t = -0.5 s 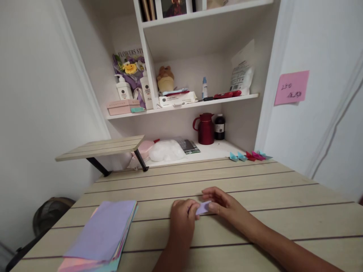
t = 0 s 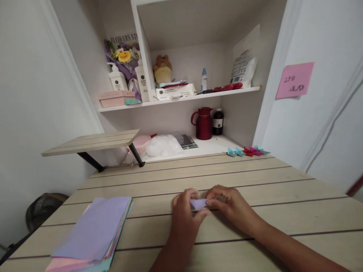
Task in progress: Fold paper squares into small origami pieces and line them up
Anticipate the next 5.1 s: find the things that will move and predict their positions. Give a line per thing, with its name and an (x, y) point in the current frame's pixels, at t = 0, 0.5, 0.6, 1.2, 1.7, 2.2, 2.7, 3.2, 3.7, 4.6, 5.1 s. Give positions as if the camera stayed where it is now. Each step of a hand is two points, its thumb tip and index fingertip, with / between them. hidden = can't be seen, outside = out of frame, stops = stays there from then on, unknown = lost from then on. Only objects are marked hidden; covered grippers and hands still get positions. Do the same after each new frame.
small purple origami boat: (199, 204) (200, 194) (198, 196) (198, 199) (202, 203) (202, 203) (200, 203) (202, 206) (205, 208) (212, 217) (208, 204)
left hand: (206, 211)/(199, 197) (210, 206)/(207, 203) (207, 203)/(204, 202) (191, 194)/(198, 205) (193, 216)/(196, 197) (193, 211)/(200, 211) (191, 212)/(197, 212) (193, 209)/(200, 215) (195, 212)/(201, 216) (203, 215)/(206, 220) (196, 216)/(201, 219)
right hand: (207, 200)/(210, 205) (206, 198)/(209, 202) (205, 200)/(209, 204) (207, 197)/(208, 202) (211, 202)/(207, 203) (212, 203)/(204, 197) (212, 203)/(209, 204) (213, 204)/(210, 208) (211, 208)/(207, 206) (210, 209)/(209, 213) (216, 195)/(211, 193)

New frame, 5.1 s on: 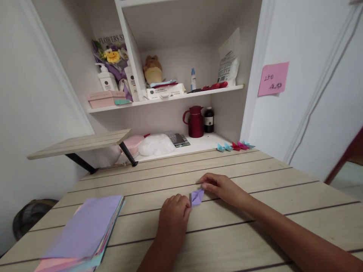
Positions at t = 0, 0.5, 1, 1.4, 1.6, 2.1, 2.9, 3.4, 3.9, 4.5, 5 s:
small purple origami boat: (197, 197) (196, 197) (198, 200) (198, 201) (199, 202) (198, 202) (195, 192) (188, 178) (188, 178) (200, 201) (197, 200)
left hand: (186, 209)/(190, 211) (188, 206)/(195, 206) (193, 207)/(195, 212) (193, 208)/(195, 215) (195, 210)/(196, 216) (189, 208)/(197, 210) (188, 212)/(188, 192) (180, 205)/(181, 191) (182, 205)/(186, 198) (175, 202)/(181, 186) (185, 208)/(192, 200)
right hand: (204, 187)/(199, 186) (202, 187)/(198, 190) (200, 187)/(202, 194) (199, 192)/(201, 196) (197, 191)/(201, 196) (201, 203)/(195, 198) (205, 192)/(195, 191) (209, 183)/(204, 176) (193, 190)/(190, 183) (205, 196)/(207, 208) (211, 205)/(203, 198)

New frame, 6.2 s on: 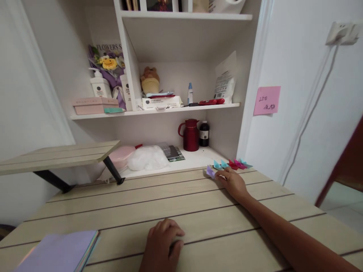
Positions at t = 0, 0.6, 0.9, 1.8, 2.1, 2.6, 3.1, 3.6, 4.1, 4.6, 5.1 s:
right hand: (218, 177)/(216, 178) (215, 169)/(213, 169) (216, 169)/(214, 169) (218, 168)/(213, 164) (190, 189)/(186, 187) (192, 216)/(186, 206) (196, 264)/(187, 239) (197, 262)/(187, 239) (197, 261)/(188, 237) stops

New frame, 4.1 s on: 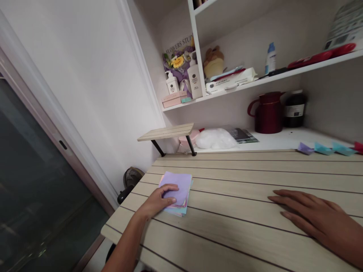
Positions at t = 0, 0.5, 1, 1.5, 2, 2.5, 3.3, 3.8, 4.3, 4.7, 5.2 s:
purple paper square: (178, 187) (178, 187) (178, 187) (176, 188) (176, 187) (175, 187) (206, 172) (286, 212) (290, 209) (277, 202) (273, 198)
left hand: (177, 202)/(180, 192) (180, 208)/(182, 193) (180, 205)/(181, 194) (180, 204)/(181, 194) (179, 202)/(181, 193) (179, 202)/(181, 193) (199, 169)/(197, 169) (259, 175)/(247, 172) (277, 199)/(274, 194) (271, 193)/(263, 184) (269, 202)/(270, 185)
right hand: (283, 217)/(270, 199) (284, 219)/(270, 199) (284, 218)/(270, 199) (285, 218)/(271, 199) (285, 218)/(271, 199) (284, 218)/(270, 198) (285, 209)/(275, 178) (312, 192)/(303, 169) (310, 185)/(303, 172) (303, 200)/(291, 190) (302, 199)/(291, 186)

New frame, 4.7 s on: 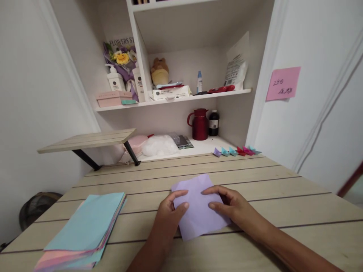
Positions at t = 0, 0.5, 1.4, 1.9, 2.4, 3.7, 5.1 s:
purple paper square: (199, 206) (196, 203) (202, 203) (204, 217) (202, 217) (205, 212) (205, 209)
left hand: (191, 204)/(188, 193) (190, 212)/(192, 193) (191, 201)/(189, 206) (198, 216)/(206, 217) (195, 223)/(207, 227) (204, 229)/(217, 229) (199, 208)/(197, 199)
right hand: (210, 204)/(205, 194) (210, 202)/(205, 191) (214, 203)/(214, 196) (221, 214)/(213, 219) (212, 207)/(212, 205) (215, 214)/(216, 206) (208, 199)/(213, 206)

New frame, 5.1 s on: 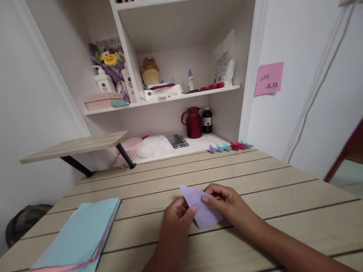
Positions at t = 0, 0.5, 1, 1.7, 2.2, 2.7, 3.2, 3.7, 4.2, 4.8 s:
purple paper square: (201, 207) (194, 210) (207, 208) (202, 208) (203, 206) (203, 206) (202, 208) (202, 218) (196, 195) (199, 203)
left hand: (196, 207)/(193, 198) (180, 210)/(195, 204) (195, 227)/(207, 219) (197, 237)/(210, 223) (199, 233)/(213, 218) (199, 229)/(211, 221) (183, 211)/(182, 199) (193, 218)/(197, 207) (181, 199)/(174, 190) (197, 213)/(197, 218)
right hand: (204, 196)/(209, 203) (202, 213)/(202, 217) (224, 207)/(210, 209) (209, 202)/(213, 201) (209, 205)/(207, 193) (210, 201)/(206, 189) (211, 211)/(215, 207) (205, 216)/(202, 205) (203, 199)/(207, 200) (201, 212)/(199, 201)

